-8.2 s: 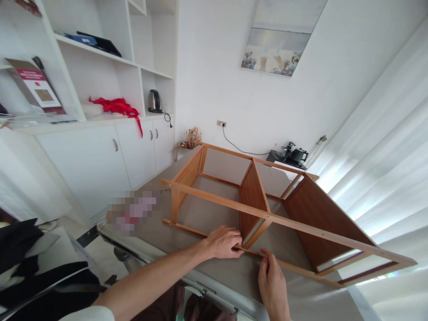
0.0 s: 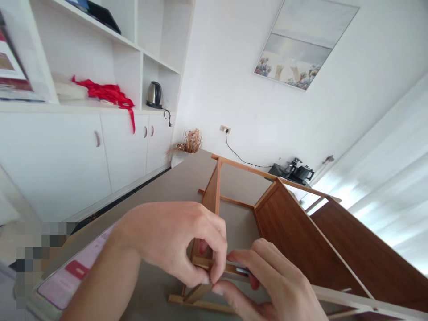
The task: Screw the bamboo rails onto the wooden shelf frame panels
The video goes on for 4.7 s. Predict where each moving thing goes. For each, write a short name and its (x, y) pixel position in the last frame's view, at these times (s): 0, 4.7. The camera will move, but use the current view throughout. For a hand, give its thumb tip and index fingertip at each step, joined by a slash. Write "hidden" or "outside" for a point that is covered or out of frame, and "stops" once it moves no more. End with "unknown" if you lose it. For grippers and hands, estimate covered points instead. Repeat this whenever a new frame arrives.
wooden shelf frame with bamboo rails: (284, 236) (286, 263)
metal hex key: (242, 270) (211, 289)
right hand: (221, 282)/(232, 271) (211, 308)/(203, 296)

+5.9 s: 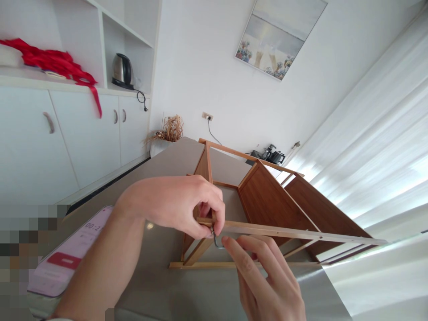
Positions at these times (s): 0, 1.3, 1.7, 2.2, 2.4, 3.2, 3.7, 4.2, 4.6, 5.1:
right hand: (247, 256)/(227, 243) (231, 260)/(221, 248) (246, 262)/(228, 241) (248, 257)/(229, 240) (235, 260)/(223, 243) (242, 258)/(225, 243) (245, 257)/(224, 238) (247, 252)/(226, 236) (244, 255)/(225, 239) (242, 252)/(227, 239)

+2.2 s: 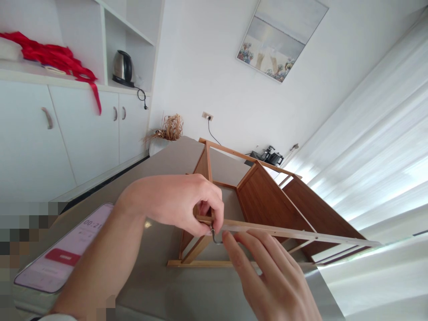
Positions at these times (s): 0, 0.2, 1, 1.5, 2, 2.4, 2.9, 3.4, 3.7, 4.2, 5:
right hand: (246, 255)/(228, 238) (233, 258)/(222, 241) (240, 255)/(223, 240) (243, 254)/(223, 236) (245, 250)/(225, 234) (241, 253)/(224, 237) (240, 250)/(225, 237) (233, 257)/(219, 237) (251, 252)/(225, 234) (245, 254)/(223, 241) (247, 252)/(223, 239)

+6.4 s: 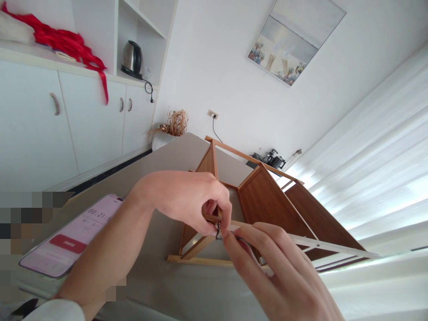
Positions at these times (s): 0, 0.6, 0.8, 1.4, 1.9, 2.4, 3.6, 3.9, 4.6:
metal hex key: (219, 238) (223, 239) (224, 240) (230, 250) (236, 249) (225, 241) (219, 238) stops
left hand: (212, 230)/(221, 238) (212, 231)/(220, 237) (213, 232)/(220, 238) (213, 232)/(220, 238) (214, 233)/(225, 225) (213, 233)/(218, 226) (211, 228)/(219, 235) stops
right hand: (253, 255)/(226, 236) (254, 244)/(227, 237) (253, 246)/(231, 239) (245, 258)/(241, 257) (246, 258)/(237, 242) (233, 253)/(225, 254) (231, 248)/(219, 240) (223, 249)/(217, 241) (239, 253)/(222, 241)

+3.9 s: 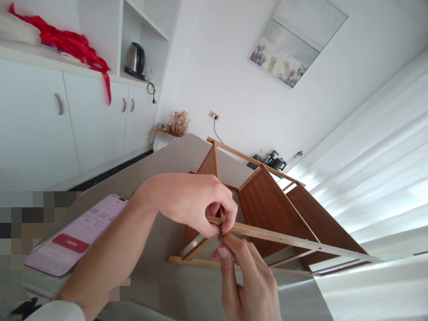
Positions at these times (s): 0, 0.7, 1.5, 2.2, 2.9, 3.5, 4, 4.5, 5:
left hand: (213, 232)/(221, 237) (213, 229)/(221, 237) (212, 229)/(221, 236) (212, 229)/(227, 227) (212, 230)/(221, 235) stops
right hand: (225, 251)/(219, 243) (241, 255)/(224, 243) (230, 254)/(222, 240) (243, 262)/(227, 242) (236, 255)/(224, 240) (236, 257)/(224, 244) (242, 262)/(226, 239) (243, 263)/(226, 242) (230, 254)/(221, 241)

